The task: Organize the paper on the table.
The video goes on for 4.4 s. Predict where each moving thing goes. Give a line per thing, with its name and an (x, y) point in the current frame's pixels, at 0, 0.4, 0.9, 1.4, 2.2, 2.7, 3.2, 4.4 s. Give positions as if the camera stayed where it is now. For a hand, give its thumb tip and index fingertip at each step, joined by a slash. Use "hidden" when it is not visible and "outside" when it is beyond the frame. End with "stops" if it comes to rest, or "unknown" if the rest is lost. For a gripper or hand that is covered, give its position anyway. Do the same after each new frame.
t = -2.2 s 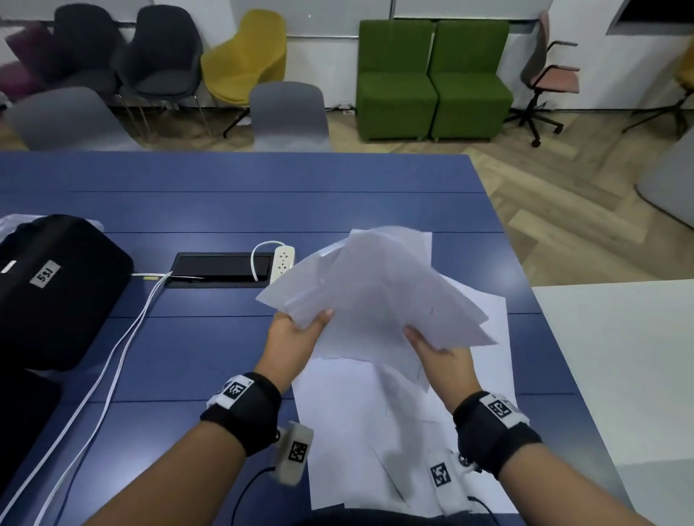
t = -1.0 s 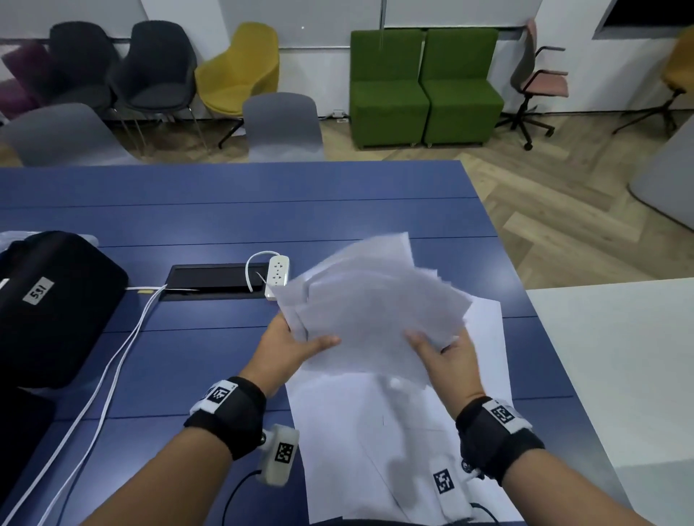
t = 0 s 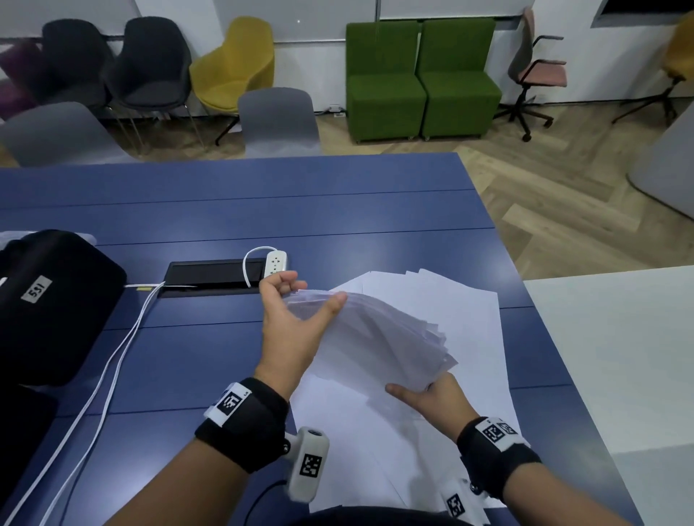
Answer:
stack of white paper sheets: (369, 342) (358, 347) (356, 360) (355, 328) (330, 304) (320, 257) (320, 232) (349, 337)
left hand: (341, 296)/(298, 278) (299, 288)/(302, 292) (331, 359)/(323, 333) (341, 376)/(332, 353) (297, 301)/(299, 287) (298, 286)/(292, 265) (300, 271)/(292, 249) (282, 307)/(270, 310)
right hand: (387, 389)/(401, 364) (388, 379)/(394, 383) (398, 390)/(387, 360) (380, 375)/(383, 363) (416, 339)/(402, 331) (375, 346)/(361, 343) (386, 316)/(367, 309) (417, 354)/(415, 353)

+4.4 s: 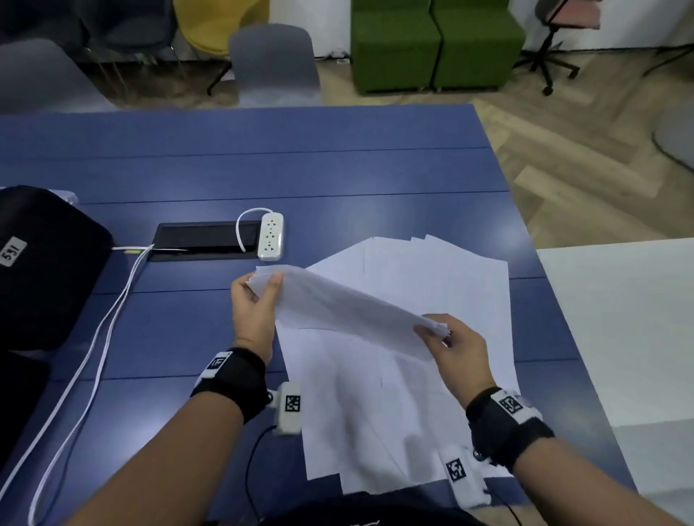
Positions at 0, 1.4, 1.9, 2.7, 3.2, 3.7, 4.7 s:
stack of white paper sheets: (349, 309) (363, 301) (390, 325) (371, 297) (386, 304) (410, 266) (329, 269)
loose bunch of white paper sheets: (450, 298) (450, 298) (450, 298) (450, 298) (450, 298) (450, 298) (463, 326)
left hand: (276, 276)/(263, 278) (348, 309)/(328, 254) (363, 324)/(355, 322) (337, 242)/(308, 238) (347, 236)/(339, 226) (368, 260)/(358, 239) (317, 300)/(314, 290)
right hand: (421, 328)/(420, 327) (412, 334)/(403, 328) (446, 318)/(455, 303) (417, 330)/(401, 317) (403, 348)/(407, 320) (441, 276)/(446, 267) (470, 330)/(524, 328)

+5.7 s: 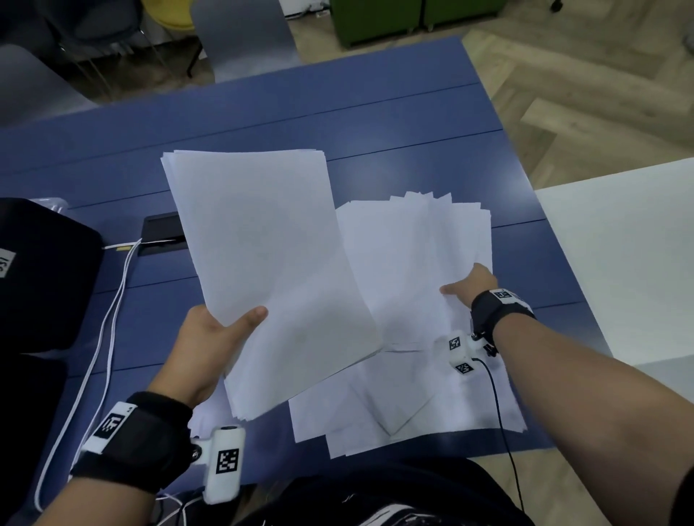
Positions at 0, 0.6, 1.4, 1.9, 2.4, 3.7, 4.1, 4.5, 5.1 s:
stack of white paper sheets: (273, 277) (268, 298) (281, 308) (281, 309) (288, 304) (288, 306) (309, 298) (278, 265) (263, 246)
loose bunch of white paper sheets: (428, 284) (419, 285) (432, 287) (429, 286) (433, 279) (513, 207) (534, 73) (420, 181) (406, 192)
left hand: (260, 307)/(259, 295) (253, 326)/(254, 315) (263, 330)/(265, 325) (263, 328)/(264, 324) (270, 323)/(272, 321) (267, 327)/(266, 319) (291, 307)/(291, 298) (283, 270)/(295, 263) (281, 257)/(284, 243)
right hand: (444, 291)/(469, 280) (429, 300)/(446, 289) (454, 305)/(468, 300) (471, 306)/(476, 304) (479, 295)/(476, 288) (572, 240)/(567, 225) (581, 161)/(565, 147) (494, 217)/(481, 204) (490, 233)/(479, 216)

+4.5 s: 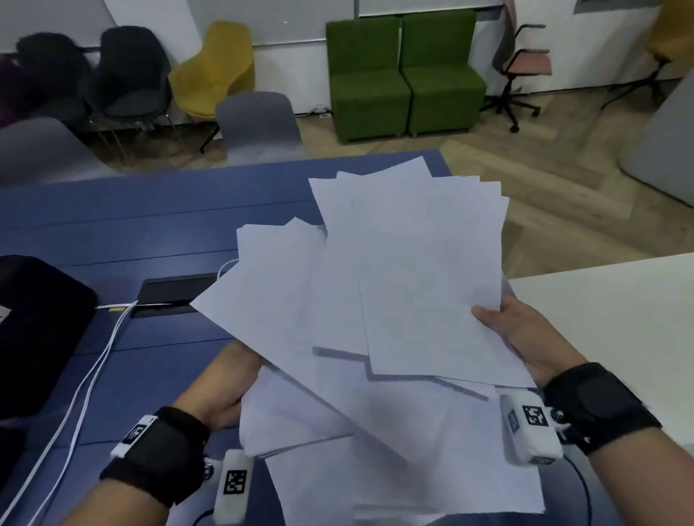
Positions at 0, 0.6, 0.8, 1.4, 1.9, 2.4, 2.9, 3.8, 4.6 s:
stack of white paper sheets: (284, 342) (274, 323) (278, 316) (279, 345) (349, 342) (359, 311) (359, 331) (341, 227) (342, 337)
loose bunch of white paper sheets: (418, 282) (410, 293) (445, 281) (410, 253) hidden hidden hidden hidden hidden
left hand: (289, 346)/(299, 339) (290, 335)/(292, 321) (268, 334)/(269, 318) (277, 366)/(278, 346) (305, 353)/(305, 342) (302, 356)/(305, 332) (250, 298)/(278, 297) (267, 306)/(267, 286) (307, 348)/(296, 329)
right hand: (476, 309)/(465, 296) (473, 324)/(463, 307) (508, 316)/(495, 302) (459, 289)/(444, 272) (416, 310)/(408, 279) (421, 297)/(410, 273) (416, 304)/(403, 285) (394, 315)/(393, 304) (380, 360)/(397, 376)

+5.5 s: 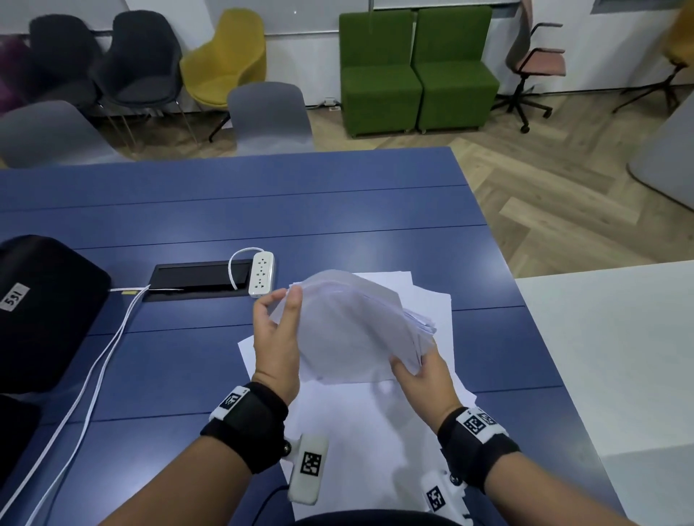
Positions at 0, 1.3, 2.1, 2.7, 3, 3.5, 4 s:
stack of white paper sheets: (356, 328) (358, 344) (376, 341) (343, 342) (341, 351) (343, 362) (347, 360)
left hand: (296, 290)/(289, 293) (314, 299)/(303, 297) (364, 399)/(373, 305) (284, 322)/(286, 306) (267, 342)/(274, 321) (290, 352)/(263, 344) (274, 321)/(255, 321)
right hand: (396, 358)/(401, 329) (392, 347)/(406, 324) (406, 344)/(403, 344) (432, 355)/(435, 346) (413, 346)/(404, 339) (429, 392)/(405, 371) (422, 384)/(415, 373)

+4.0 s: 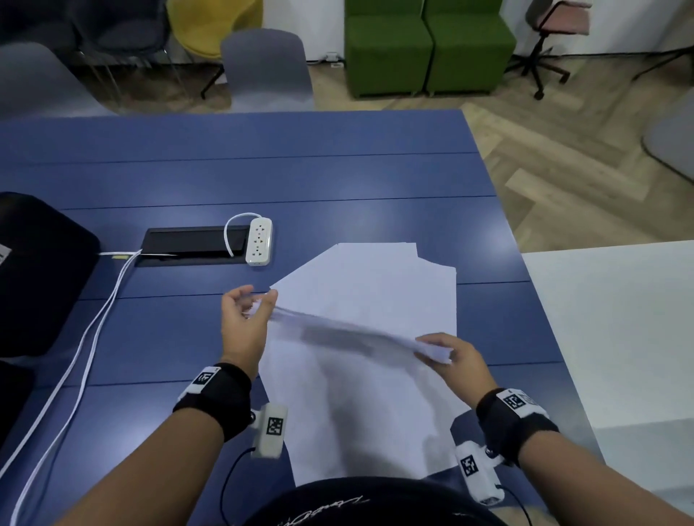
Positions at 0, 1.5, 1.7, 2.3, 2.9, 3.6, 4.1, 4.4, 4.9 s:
stack of white paper sheets: (349, 332) (362, 292) (363, 298) (375, 300) (373, 295) (355, 284) (386, 313) (385, 310) (374, 311)
left hand: (273, 290)/(254, 289) (310, 310)/(320, 294) (325, 298)/(314, 282) (331, 253)/(303, 243) (433, 318)/(409, 277) (468, 359)/(459, 296) (339, 283)/(332, 281) (347, 294)/(337, 268) (319, 254)/(308, 262)
right hand: (424, 357)/(418, 346) (416, 298)/(403, 290) (405, 309)/(402, 306) (400, 316)/(407, 303) (398, 320)/(402, 313) (410, 324)/(419, 325) (416, 318)/(417, 310) (412, 325)/(415, 309) (396, 340)/(397, 322)

